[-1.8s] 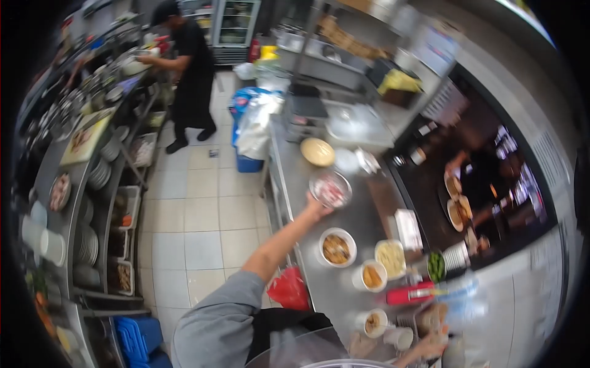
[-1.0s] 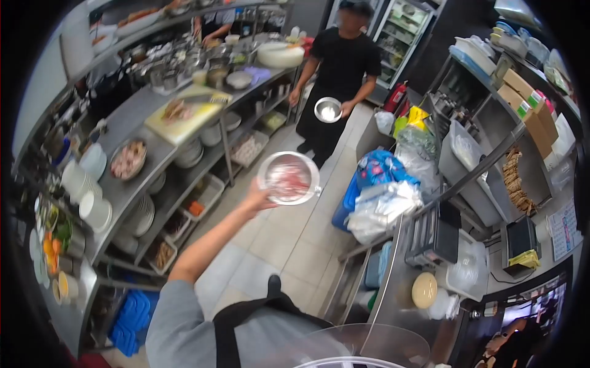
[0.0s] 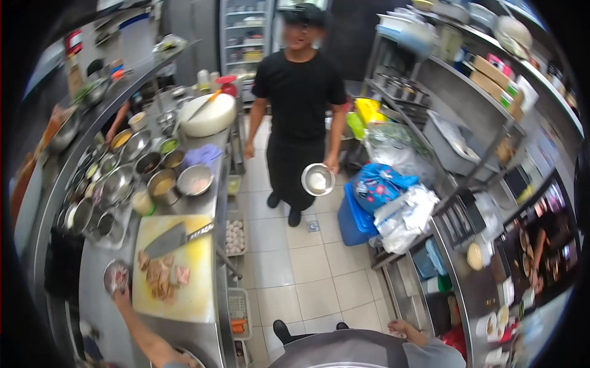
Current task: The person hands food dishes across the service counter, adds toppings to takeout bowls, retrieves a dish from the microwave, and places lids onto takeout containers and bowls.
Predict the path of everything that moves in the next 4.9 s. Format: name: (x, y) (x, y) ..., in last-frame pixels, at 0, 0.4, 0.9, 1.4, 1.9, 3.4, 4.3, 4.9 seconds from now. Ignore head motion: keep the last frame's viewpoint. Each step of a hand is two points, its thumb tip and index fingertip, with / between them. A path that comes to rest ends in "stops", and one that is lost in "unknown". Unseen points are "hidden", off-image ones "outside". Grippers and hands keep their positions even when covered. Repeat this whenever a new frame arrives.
brown wiping cloth: outside outside outside (485, 367) (497, 355) (517, 348) hidden hidden

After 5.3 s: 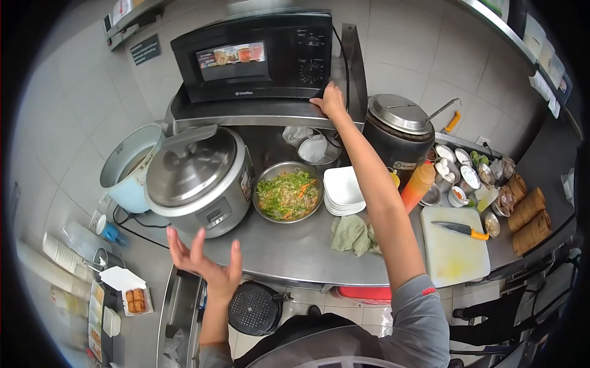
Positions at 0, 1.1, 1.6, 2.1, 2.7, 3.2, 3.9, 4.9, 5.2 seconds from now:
black microwave door: (236, 60) (145, 110) (150, 120) (150, 120) (150, 120) (150, 120) (150, 120) (231, 96) (233, 67)
tan clay pot of stew: hidden (249, 53) (251, 55) (240, 52) (238, 91) (289, 238) (304, 255) stops
white plate: hidden (245, 67) (248, 70) (240, 69) (244, 116) (299, 267) (305, 274) stops
left hand: (229, 243)/(194, 230) (207, 90)/(185, 76) (225, 52)/(231, 58) (216, 52)/(223, 52) (199, 96)/(209, 92) (253, 256)/(262, 246) (228, 248)/(228, 242) (288, 102)/(276, 86) (265, 255)/(250, 255)
right hand: (313, 100)/(328, 90) (261, 46)/(284, 52) (266, 44)/(281, 50) (261, 44)/(276, 47) (269, 81)/(266, 79) (325, 236)/(326, 214) (332, 251)/(334, 237) (334, 248)/(334, 240) (331, 247)/(329, 239)

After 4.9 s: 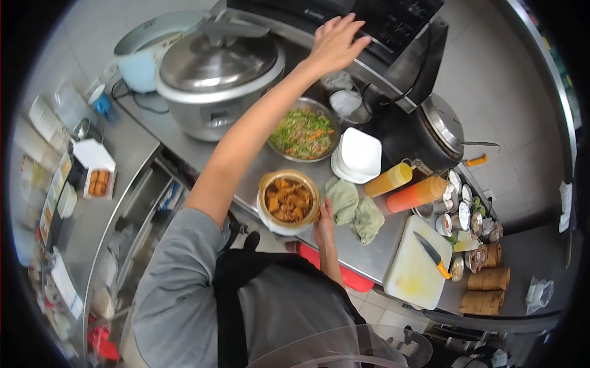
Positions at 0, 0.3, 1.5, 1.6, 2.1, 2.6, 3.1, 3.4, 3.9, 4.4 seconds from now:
black microwave door: (300, 11) outside outside outside outside outside outside outside hidden hidden
tan clay pot of stew: (289, 199) (289, 198) (118, 339) (108, 348) hidden hidden hidden hidden hidden hidden
white plate: (281, 219) (285, 221) (134, 353) (122, 359) outside hidden hidden hidden hidden hidden
left hand: (368, 42)/(362, 22) (252, 181)/(237, 174) (116, 358)/(120, 346) (111, 367)/(114, 358) unknown
right hand: (323, 206)/(325, 198) (320, 203)/(320, 195) (125, 333)/(118, 318) (111, 340)/(105, 327) unknown

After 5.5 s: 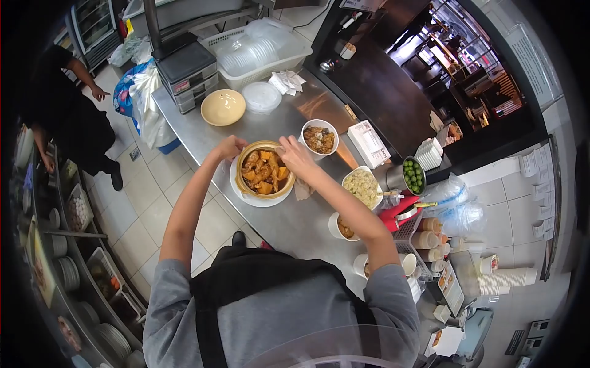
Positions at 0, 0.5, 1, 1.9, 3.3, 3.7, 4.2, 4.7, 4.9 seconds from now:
brown wiping cloth: (302, 187) (306, 184) (312, 200) (304, 198) (307, 210) (298, 215) (310, 223) (298, 224) (291, 223)
tan clay pot of stew: (265, 171) (266, 170) (273, 175) (272, 176) (273, 184) stops
white plate: (254, 191) (256, 191) (263, 197) (264, 201) (260, 211) (270, 215) stops
left hand: (243, 155)/(250, 148) (242, 154)/(245, 151) (238, 179)/(238, 180) (244, 170)/(241, 172) (248, 202)/(245, 200) (256, 218)/(254, 211) (292, 228)/(296, 219) (274, 214)/(273, 212) (247, 207)/(246, 206)
right hand: (286, 156)/(285, 153) (294, 158)/(286, 157) (318, 190)/(308, 190) (303, 189)/(297, 187) (274, 208)/(269, 206) (306, 208)/(300, 201) (322, 216)/(318, 206) (310, 223)/(310, 217) (301, 217)/(301, 212)

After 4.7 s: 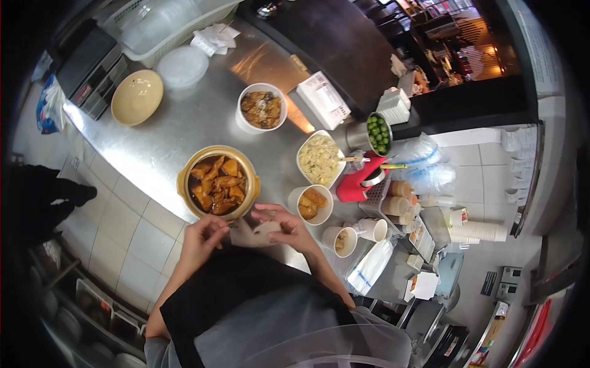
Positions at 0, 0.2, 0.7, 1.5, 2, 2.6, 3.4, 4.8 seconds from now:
brown wiping cloth: (255, 234) (251, 230) (251, 218) (251, 219) (250, 221) (258, 215) stops
tan clay pot lid: (137, 98) (137, 98) (137, 98) (137, 98) (142, 94) (135, 106) (245, 149) (199, 167)
left hand: (225, 229)/(223, 226) (192, 221)/(191, 218) (198, 216)/(194, 207) (184, 208)/(184, 205) (137, 109)/(124, 86) (118, 126)/(112, 116) (189, 161)/(183, 130) (165, 182)/(174, 173)
right hand: (269, 232)/(267, 225) (257, 221)/(255, 215) (221, 223)/(217, 219) (258, 194)/(251, 192) (233, 222)/(231, 220) (281, 182)/(287, 165) (281, 145)/(260, 136) (191, 188)/(201, 161)

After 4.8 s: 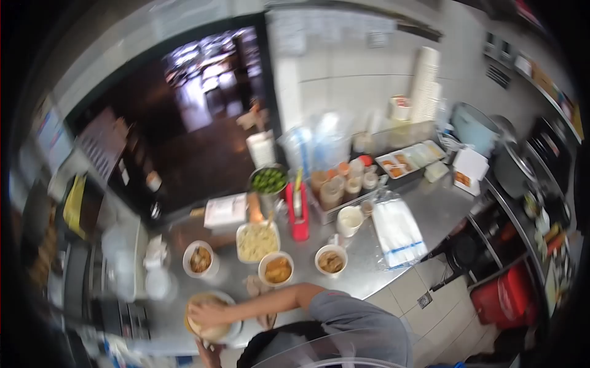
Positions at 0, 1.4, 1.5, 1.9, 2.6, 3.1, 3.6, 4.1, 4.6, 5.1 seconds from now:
tan clay pot of stew: (206, 318) (206, 318) (206, 318) (206, 318) (206, 318) (178, 313) (165, 296) (174, 199) (189, 182) (171, 181)
white plate: (229, 324) (229, 324) (229, 324) (229, 324) (229, 324) (198, 328) (179, 313) (179, 217) (190, 198) (174, 191)
tan clay pot lid: (207, 316) (184, 310) (184, 310) (184, 310) (184, 310) (182, 310) (165, 294) (174, 195) (188, 178) (170, 177)
wooden clothespin: hidden hidden hidden (60, 238) (168, 329) (168, 327) (144, 306) (155, 200) (173, 177) hidden
left hand: (195, 336)/(201, 330) (58, 229)/(57, 232) (58, 228)/(58, 231) (64, 242)/(65, 242) (163, 332)/(166, 335) (178, 332)/(188, 333) (155, 313)/(163, 313) (159, 208)/(168, 213) (171, 181)/(182, 185) (168, 220)/(172, 219)
right hand: (203, 328)/(192, 313) (211, 294)/(214, 289) (212, 293)/(216, 288) (219, 292)/(222, 287) (200, 288)/(203, 284) (182, 288)/(184, 285) (173, 273)/(174, 274) (192, 184)/(189, 187) (204, 173)/(209, 173) (191, 200)/(192, 206)

